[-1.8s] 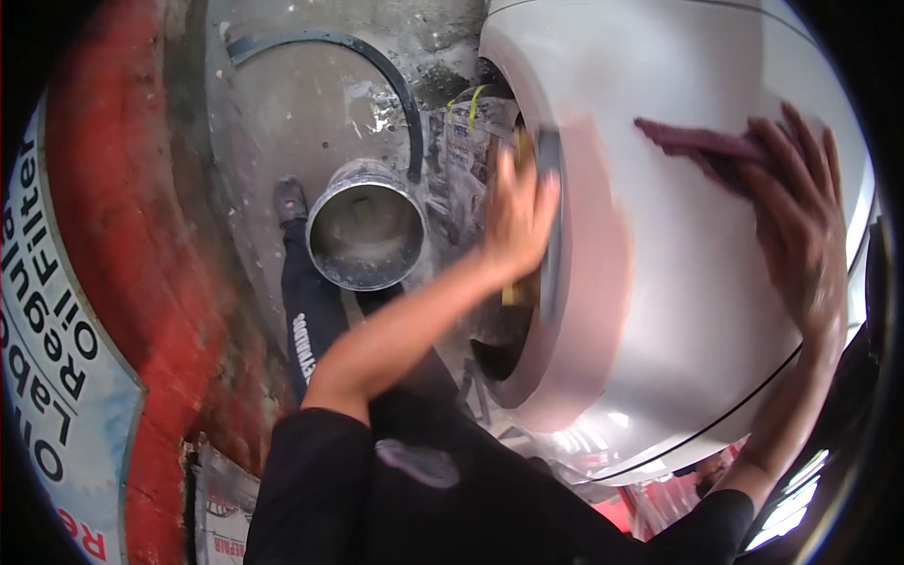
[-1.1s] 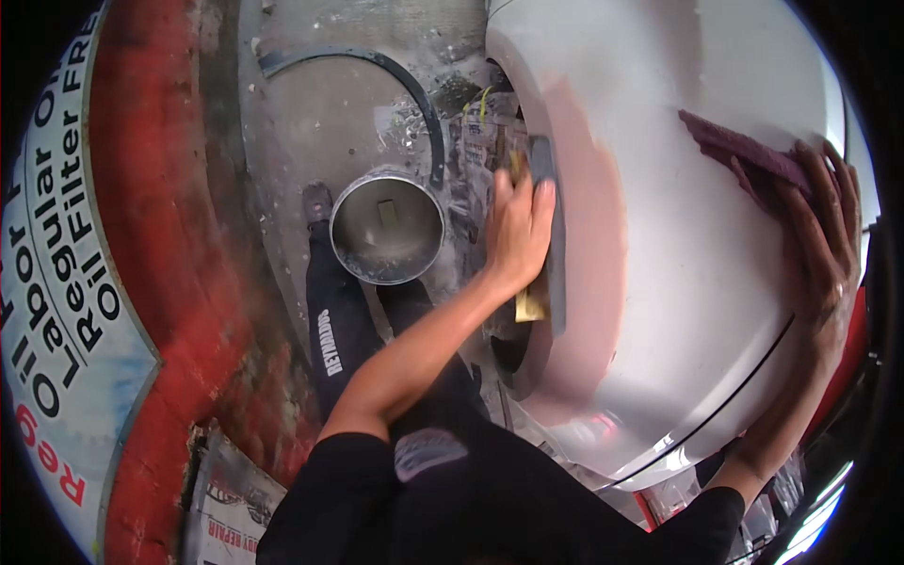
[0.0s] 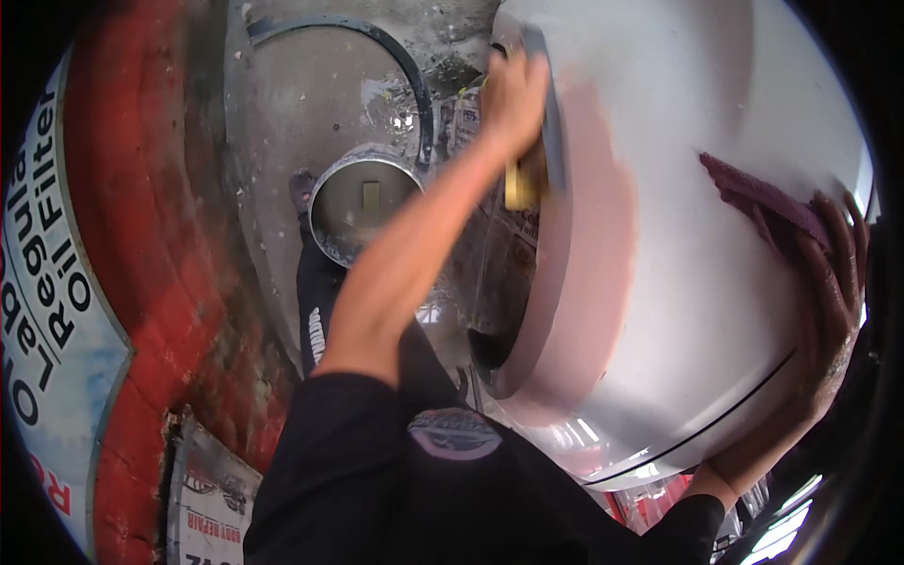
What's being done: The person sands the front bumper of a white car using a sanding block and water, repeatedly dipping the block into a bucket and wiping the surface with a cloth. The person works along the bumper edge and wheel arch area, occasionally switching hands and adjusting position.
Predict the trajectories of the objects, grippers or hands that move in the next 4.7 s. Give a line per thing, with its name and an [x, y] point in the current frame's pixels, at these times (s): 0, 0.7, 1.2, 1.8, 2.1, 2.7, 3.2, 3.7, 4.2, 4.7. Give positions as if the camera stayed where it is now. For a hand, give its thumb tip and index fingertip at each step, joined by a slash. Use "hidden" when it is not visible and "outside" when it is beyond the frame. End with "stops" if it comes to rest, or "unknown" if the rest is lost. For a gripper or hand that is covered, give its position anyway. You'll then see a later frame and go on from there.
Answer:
sanding block wrapped in sandpaper: [535, 124] [516, 78] [526, 101] [549, 220] [547, 218] [542, 147] [513, 59] [531, 83] [545, 126] [531, 78]
purple cloth: [770, 205] [775, 200] [771, 200] [775, 230] [774, 213] [771, 220] [781, 252] [787, 280] [797, 278] [795, 266]
left hand: [550, 78]/[540, 83] [518, 37]/[514, 45] [534, 63]/[522, 63] [566, 149]/[555, 132] [563, 169]/[549, 145] [534, 74]/[529, 83] [505, 21]/[508, 37] [522, 40]/[519, 51] [552, 88]/[545, 75] [525, 33]/[521, 33]
right hand: [812, 276]/[813, 236] [812, 267]/[810, 222] [819, 273]/[813, 232] [817, 297]/[813, 253] [825, 277]/[814, 233] [812, 271]/[809, 235] [806, 280]/[820, 254] [809, 305]/[824, 272] [811, 305]/[825, 270] [814, 288]/[825, 252]

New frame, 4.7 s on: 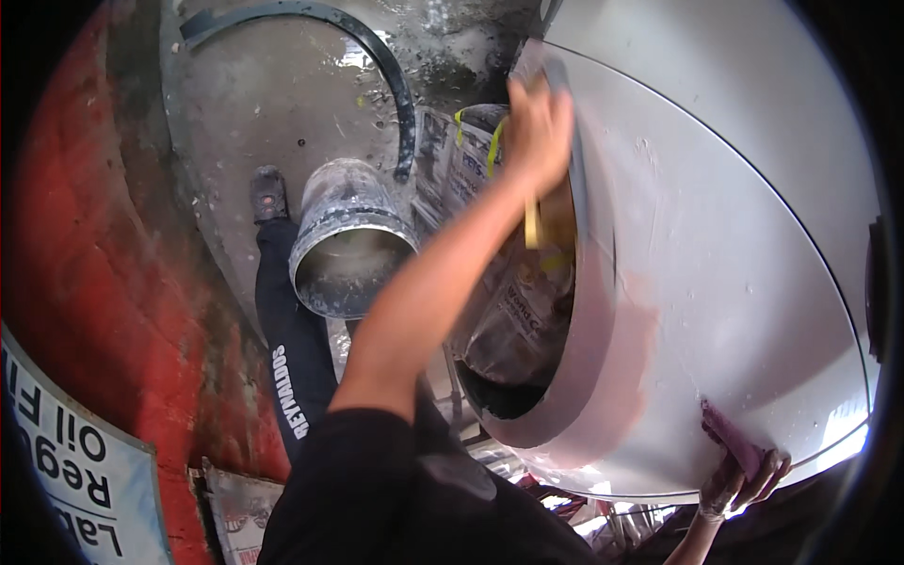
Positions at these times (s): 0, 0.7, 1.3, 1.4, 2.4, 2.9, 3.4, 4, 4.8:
sanding block wrapped in sandpaper: [558, 158] [585, 286] [555, 174] [565, 217] [526, 117] [544, 169] [517, 131] [529, 127] [547, 142]
left hand: [565, 98]/[552, 83] [606, 215]/[588, 167] [571, 130]/[548, 111] [586, 176]/[565, 140] [537, 70]/[533, 68] [543, 102]/[536, 94] [524, 86]/[526, 84] [534, 81]/[529, 85] [564, 93]/[552, 83]
right hand: [742, 450]/[753, 456] [740, 452]/[750, 457] [745, 450]/[755, 456] [742, 454]/[752, 460] [735, 460]/[747, 459] [736, 464]/[749, 461] [728, 472]/[741, 468] [734, 467]/[749, 462] [751, 454]/[758, 456]

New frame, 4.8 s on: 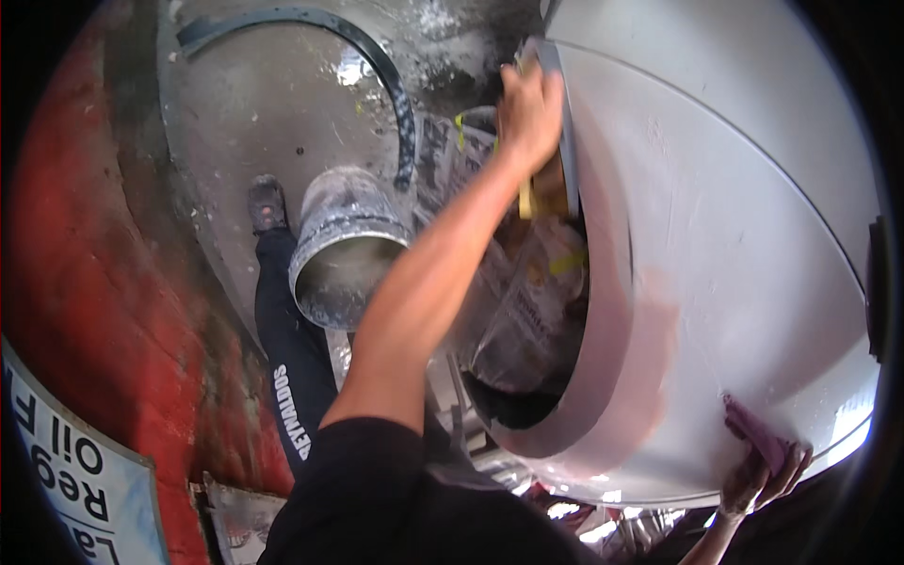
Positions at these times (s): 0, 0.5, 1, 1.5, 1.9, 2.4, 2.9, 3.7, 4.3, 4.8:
sanding block wrapped in sandpaper: [551, 138] [578, 238] [571, 199] [382, 283] [342, 308] [342, 291] [407, 322] [330, 235] [356, 209] [394, 177]
purple cloth: [757, 432] [754, 437] [757, 431] [647, 331] [542, 84] [362, 267] hidden hidden hidden [374, 127]
paint-stained bucket: [350, 251] [350, 251] [350, 251] [350, 251] [350, 251] [350, 251] [350, 251] [349, 256] [342, 202] [332, 177]
left hand: [567, 87]/[554, 78] [598, 165]/[579, 124] [595, 145]/[579, 111] [380, 240]/[387, 222] [339, 276]/[332, 246] [335, 283]/[298, 232] [312, 388]/[333, 361] [321, 237]/[345, 205] [338, 147]/[371, 115] [369, 88]/[408, 79]
right hand: [769, 450]/[777, 451] [767, 450]/[776, 456] [765, 446]/[772, 449] [637, 378]/[638, 345] [540, 124]/[543, 110] [356, 303]/[363, 263] [412, 339]/[415, 325] [352, 236]/[355, 229] [362, 215]/[374, 208] [377, 201]/[401, 173]

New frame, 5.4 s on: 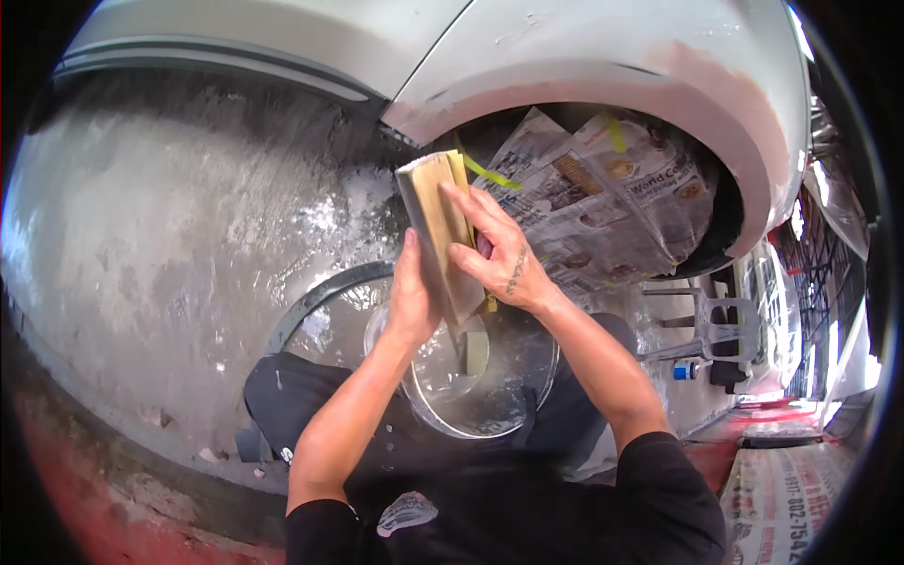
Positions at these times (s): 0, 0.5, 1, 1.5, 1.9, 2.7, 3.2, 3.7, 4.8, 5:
sanding block wrapped in sandpaper: [445, 237] [474, 182] [496, 113] [494, 100] [490, 98] [467, 80] [476, 90] [474, 86] [460, 87] [478, 82]
purple cloth: [455, 238] [453, 202] [469, 230] [498, 229] [501, 234] [496, 234] [504, 236] [495, 235] [503, 234] [495, 234]
left hand: [405, 230]/[448, 213] [450, 184]/[449, 181] [482, 229]/[477, 213] [501, 267]/[502, 230] [491, 270]/[501, 232] [483, 264]/[498, 230] stops
right hand: [452, 254]/[460, 173] [455, 159]/[469, 100] [471, 120]/[431, 101] [462, 122]/[431, 110] [457, 127]/[430, 112] [445, 124]/[418, 109] [447, 130]/[421, 118] [444, 130]/[422, 118] [432, 134]/[419, 118] [442, 127]/[420, 115]

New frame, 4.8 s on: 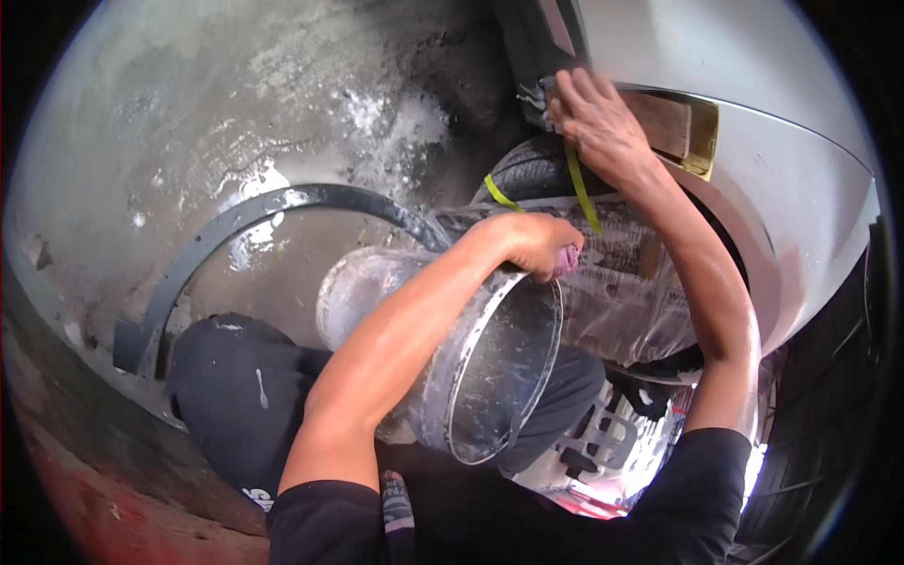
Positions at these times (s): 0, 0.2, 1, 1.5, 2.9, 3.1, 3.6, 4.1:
sanding block wrapped in sandpaper: [636, 121] [657, 134] [627, 123] [654, 137] [629, 122] [656, 136] [622, 123] [653, 128]
right hand: [576, 130]/[571, 106] [591, 134]/[578, 106] [573, 130]/[566, 109] [592, 137]/[583, 111] [572, 126]/[565, 106] [587, 136]/[582, 114] [570, 136]/[563, 113] [597, 139]/[577, 106]

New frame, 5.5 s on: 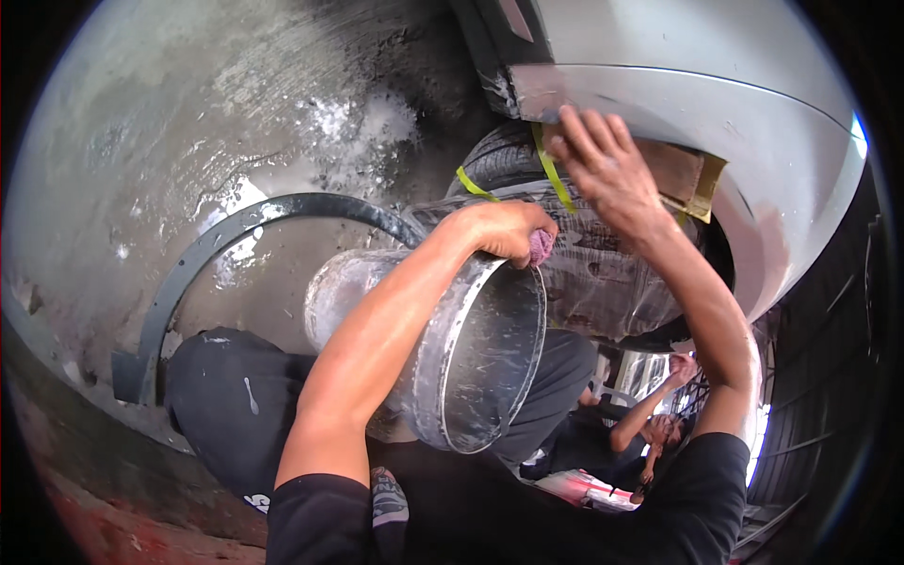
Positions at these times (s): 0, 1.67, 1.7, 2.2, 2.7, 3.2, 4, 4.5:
sanding block wrapped in sandpaper: [638, 167] [665, 119] [668, 116] [627, 115] [665, 119] [619, 112] [663, 122] [614, 107]
right hand: [584, 168]/[566, 132] [587, 127]/[575, 101] [599, 126]/[589, 101] [573, 125]/[559, 99] [601, 127]/[584, 100] [574, 126]/[564, 104] [600, 128]/[582, 99] [565, 123]/[554, 101]

